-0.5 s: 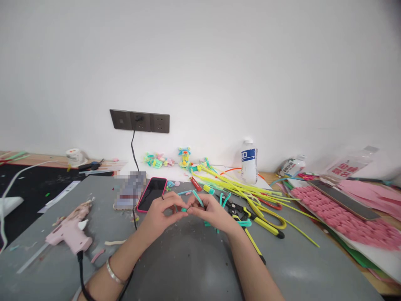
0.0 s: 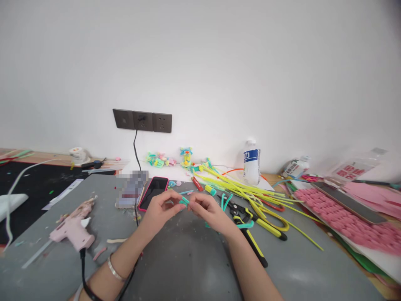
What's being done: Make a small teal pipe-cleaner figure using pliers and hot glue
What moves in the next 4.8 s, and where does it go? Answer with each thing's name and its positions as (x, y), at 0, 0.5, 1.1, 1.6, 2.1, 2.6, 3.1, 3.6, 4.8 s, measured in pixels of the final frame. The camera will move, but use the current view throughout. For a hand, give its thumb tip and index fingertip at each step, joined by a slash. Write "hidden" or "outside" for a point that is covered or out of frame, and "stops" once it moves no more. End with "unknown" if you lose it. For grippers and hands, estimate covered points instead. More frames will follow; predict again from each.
long teal pipe cleaner: (187, 202) (187, 205) (185, 205) (187, 211) (195, 195) (190, 201) (198, 195) (192, 188) (208, 198)
small folded teal pipe-cleaner piece: (182, 201) (185, 205) (184, 206) (186, 212) (189, 214) (186, 199) (177, 201) hidden hidden
left hand: (185, 205)/(183, 203) (187, 204)/(186, 203) (185, 202)/(185, 205) (187, 206)/(186, 212) (190, 209)/(190, 212) (188, 202)/(187, 202) (178, 200)/(176, 204) (180, 209)/(180, 211) (186, 202)/(183, 208)
right hand: (188, 202)/(191, 213) (186, 205)/(192, 215) (185, 207)/(189, 207) (188, 210)/(190, 213) (197, 197)/(199, 199) (192, 202)/(192, 204) (214, 203)/(206, 221) (194, 204)/(187, 209) (195, 201)/(198, 202)

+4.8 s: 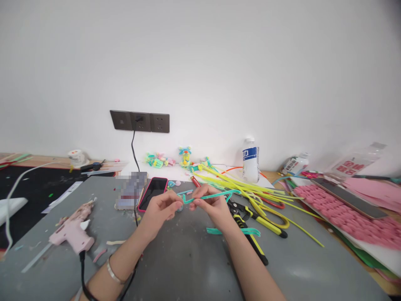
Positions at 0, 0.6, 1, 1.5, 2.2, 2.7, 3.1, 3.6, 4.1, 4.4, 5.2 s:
long teal pipe cleaner: (207, 197) (204, 193) (203, 199) (200, 202) (201, 207) (203, 200) (195, 214) (200, 201) (200, 201) (199, 201) (197, 214)
left hand: (184, 202)/(182, 208) (190, 210)/(184, 218) (193, 221)/(187, 228) (183, 203)/(182, 199) (185, 206)/(184, 210) (189, 209)/(184, 216) (197, 238)/(192, 242) (186, 206)/(184, 200) (185, 206)/(185, 203) (183, 205)/(185, 206) (183, 198)/(181, 204)
right hand: (193, 201)/(197, 202) (191, 205)/(193, 206) (191, 212)/(195, 213) (186, 204)/(191, 204) (183, 215)/(190, 214) (192, 209)/(194, 208) (189, 233)/(190, 229) (188, 202)/(193, 203) (185, 205)/(191, 205) (185, 205)/(187, 205) (184, 206)/(180, 208)

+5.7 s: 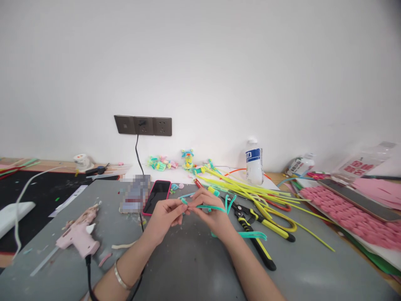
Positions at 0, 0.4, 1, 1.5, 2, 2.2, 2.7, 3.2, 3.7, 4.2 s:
long teal pipe cleaner: (200, 207) (203, 209) (204, 207) (198, 222) (201, 211) (200, 206) (200, 209) (197, 213) (196, 209) (194, 218)
left hand: (189, 203)/(188, 214) (188, 203)/(188, 213) (196, 218)/(192, 229) (199, 247)/(196, 254) (195, 222)/(194, 226) (193, 213)/(192, 211) (191, 211)/(190, 214) (187, 202)/(183, 209) (187, 202)/(184, 213) (196, 231)/(190, 236)
right hand: (189, 207)/(189, 210) (190, 208)/(188, 210) (196, 217)/(196, 217) (196, 236)/(193, 233) (196, 219)/(198, 220) (193, 208)/(198, 211) (190, 211)/(194, 213) (189, 209)/(186, 211) (189, 208)/(190, 211) (192, 225)/(193, 221)

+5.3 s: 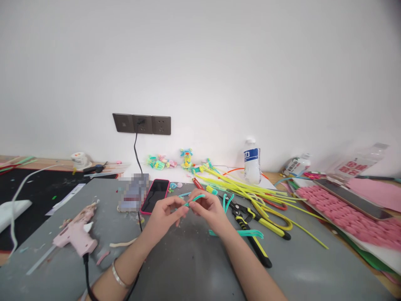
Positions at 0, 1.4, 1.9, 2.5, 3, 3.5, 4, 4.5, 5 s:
long teal pipe cleaner: (192, 201) (194, 226) (191, 213) (193, 216) (196, 233) (196, 231) (194, 224) (188, 209) (188, 206)
left hand: (190, 207)/(188, 211) (196, 231)/(194, 238) (193, 217)/(191, 223) (194, 218)/(190, 227) (197, 234)/(198, 237) (196, 233)/(198, 231) (193, 221)/(200, 221) (189, 208)/(188, 208) (188, 205)/(185, 203)
right hand: (188, 203)/(189, 205) (194, 229)/(194, 224) (191, 212)/(196, 214) (194, 210)/(196, 218) (196, 233)/(199, 229) (196, 233)/(198, 225) (191, 221)/(193, 219) (187, 205)/(189, 208) (189, 202)/(189, 205)

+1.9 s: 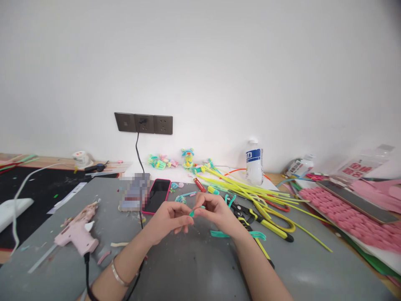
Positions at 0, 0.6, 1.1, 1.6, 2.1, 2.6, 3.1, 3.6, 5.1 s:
long teal pipe cleaner: (194, 213) (195, 217) (199, 234) (198, 232) (196, 225) (190, 210) (190, 207) (188, 206) (210, 207)
left hand: (196, 218)/(193, 223) (197, 219)/(192, 228) (200, 235)/(200, 238) (198, 233)/(200, 232) (195, 222)/(202, 222) (191, 208)/(190, 209) (190, 206)/(187, 203) (186, 203)/(184, 202) (178, 194)/(182, 195)
right hand: (193, 213)/(198, 214) (196, 211)/(198, 218) (199, 234)/(201, 229) (198, 234)/(200, 226) (194, 222)/(195, 220) (189, 205)/(191, 208) (191, 202)/(191, 206) (189, 209)/(188, 206) (211, 203)/(211, 204)

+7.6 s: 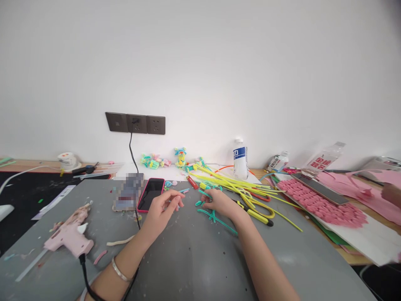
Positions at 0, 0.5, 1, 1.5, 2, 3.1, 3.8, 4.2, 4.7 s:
short teal pipe cleaner: (204, 193) (199, 188) (185, 198) (183, 199) (183, 203) (181, 201) (182, 205) (182, 208) (193, 214)
left hand: (179, 196)/(184, 199) (188, 207)/(185, 200) (181, 199)/(181, 196) (183, 202)/(182, 195) (184, 204)/(182, 200) (181, 198)/(175, 198) (182, 200)/(181, 202) (183, 201)/(180, 204) (190, 210)/(186, 209)
right hand: (204, 206)/(203, 205) (183, 199)/(188, 199) (188, 191)/(191, 201) (186, 198)/(194, 205) (184, 202)/(193, 208) (185, 206)/(188, 206) (185, 206)/(189, 209) (186, 209)/(188, 211) (193, 195)/(195, 196)

